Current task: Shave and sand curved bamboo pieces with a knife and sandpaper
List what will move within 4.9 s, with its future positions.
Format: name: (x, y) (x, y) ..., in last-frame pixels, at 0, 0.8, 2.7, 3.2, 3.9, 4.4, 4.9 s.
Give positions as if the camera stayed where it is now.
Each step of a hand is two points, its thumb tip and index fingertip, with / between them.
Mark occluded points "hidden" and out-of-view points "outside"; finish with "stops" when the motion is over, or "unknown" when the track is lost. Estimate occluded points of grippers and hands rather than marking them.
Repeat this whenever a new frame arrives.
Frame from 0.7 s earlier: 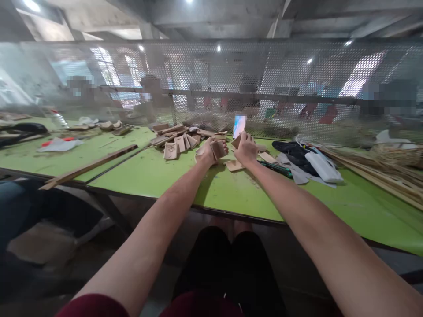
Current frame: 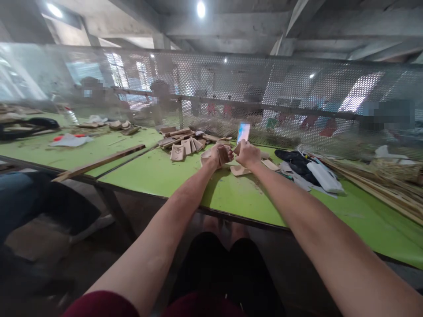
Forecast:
knife with green and black handle: (283, 173) (283, 173) (283, 173) (283, 173) (279, 172) (272, 152) (266, 153)
curved bamboo piece: (223, 155) (225, 155) (225, 154) (231, 162) (238, 166) (239, 167) hidden
arched bamboo piece: (239, 170) (239, 170) (239, 170) (252, 168) (255, 170) (255, 167) (259, 170)
left hand: (224, 143)/(228, 146) (227, 143)/(231, 146) (226, 137)/(232, 148) (238, 157)/(237, 162) (246, 169)/(241, 168) (249, 172)/(244, 170) unknown
right hand: (237, 153)/(241, 142) (242, 152)/(230, 154) (243, 156)/(241, 149) (248, 173)/(247, 159) (287, 179)/(280, 172) (260, 162)/(264, 160) (260, 164)/(264, 159)

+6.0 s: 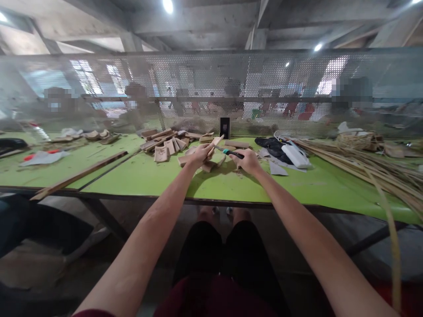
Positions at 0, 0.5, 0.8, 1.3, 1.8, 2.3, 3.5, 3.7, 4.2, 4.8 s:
knife with green and black handle: (229, 152) (234, 149) (234, 149) (245, 145) (235, 151) (235, 151) (236, 152) (236, 150) (232, 150) (232, 147)
right hand: (230, 155)/(230, 154) (234, 151)/(235, 151) (234, 152)/(235, 152) (243, 147)/(244, 148) (236, 153)/(237, 154) (234, 154)/(237, 154) (235, 154)/(237, 153) (237, 153)/(240, 153) (234, 152)/(235, 153) (232, 151)/(236, 151)

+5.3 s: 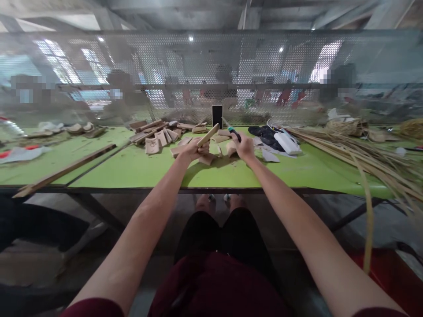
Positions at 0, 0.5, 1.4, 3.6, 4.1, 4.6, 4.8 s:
knife with green and black handle: (232, 130) (240, 133) (243, 146) (234, 138) (230, 135) (237, 143) (241, 156)
curved bamboo piece: (208, 137) (204, 138) (198, 141) hidden (217, 147) (213, 155) (211, 157)
left hand: (208, 139)/(205, 142) (207, 139)/(209, 134) (207, 134)/(206, 136) unknown
right hand: (233, 133)/(234, 136) (239, 135)/(239, 136) (243, 146)/(240, 138) (237, 147)/(237, 142) (231, 142)/(229, 135) (231, 154)/(230, 142) (241, 162)/(238, 157)

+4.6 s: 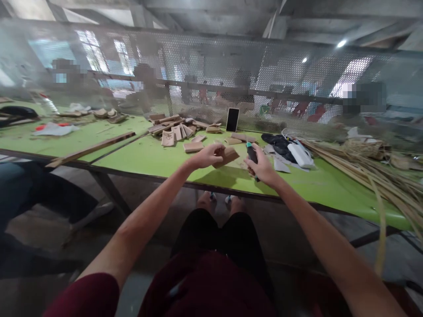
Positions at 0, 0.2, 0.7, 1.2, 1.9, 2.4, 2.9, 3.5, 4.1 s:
knife with green and black handle: (251, 149) (253, 162) (246, 178) (246, 178) (245, 177) (244, 177) (243, 177) (240, 175) hidden
curved bamboo piece: (226, 157) (224, 159) (228, 167) stops
left hand: (222, 160)/(224, 157) (219, 161)/(225, 158) (242, 160)/(232, 166) (241, 160)/(235, 163) (238, 163)/(236, 163) (239, 161)/(236, 161) (239, 161)/(234, 163) (241, 162)/(233, 162) (243, 161)/(234, 164)
right hand: (244, 159)/(243, 147) (252, 168)/(249, 163) (244, 183)/(248, 184) (245, 182)/(249, 180) unknown

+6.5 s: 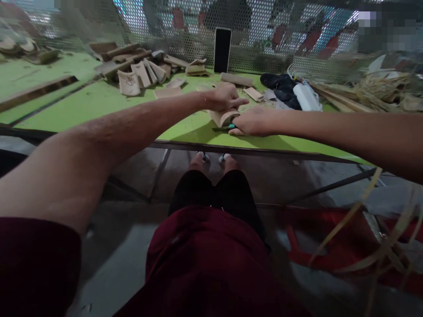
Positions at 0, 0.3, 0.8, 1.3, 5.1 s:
knife with green and black handle: (231, 127) (236, 127) (228, 129) (225, 131) (209, 130)
curved bamboo piece: (224, 117) (225, 118) (221, 118) (219, 121) (211, 121)
left hand: (248, 101)/(232, 113) (250, 103)/(233, 113) (249, 103)/(229, 113) (247, 109)/(224, 112) (245, 106)/(244, 106)
right hand: (229, 132)/(240, 129) (233, 133)/(240, 127) (227, 133)/(235, 127) (223, 134)/(229, 128) (211, 134)/(218, 135)

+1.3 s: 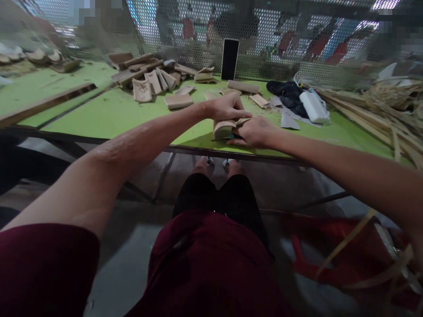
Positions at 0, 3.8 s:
knife with green and black handle: (231, 137) (215, 136)
left hand: (254, 117)/(231, 120) (251, 114)/(251, 114)
right hand: (229, 140)/(235, 134) (217, 139)/(224, 141)

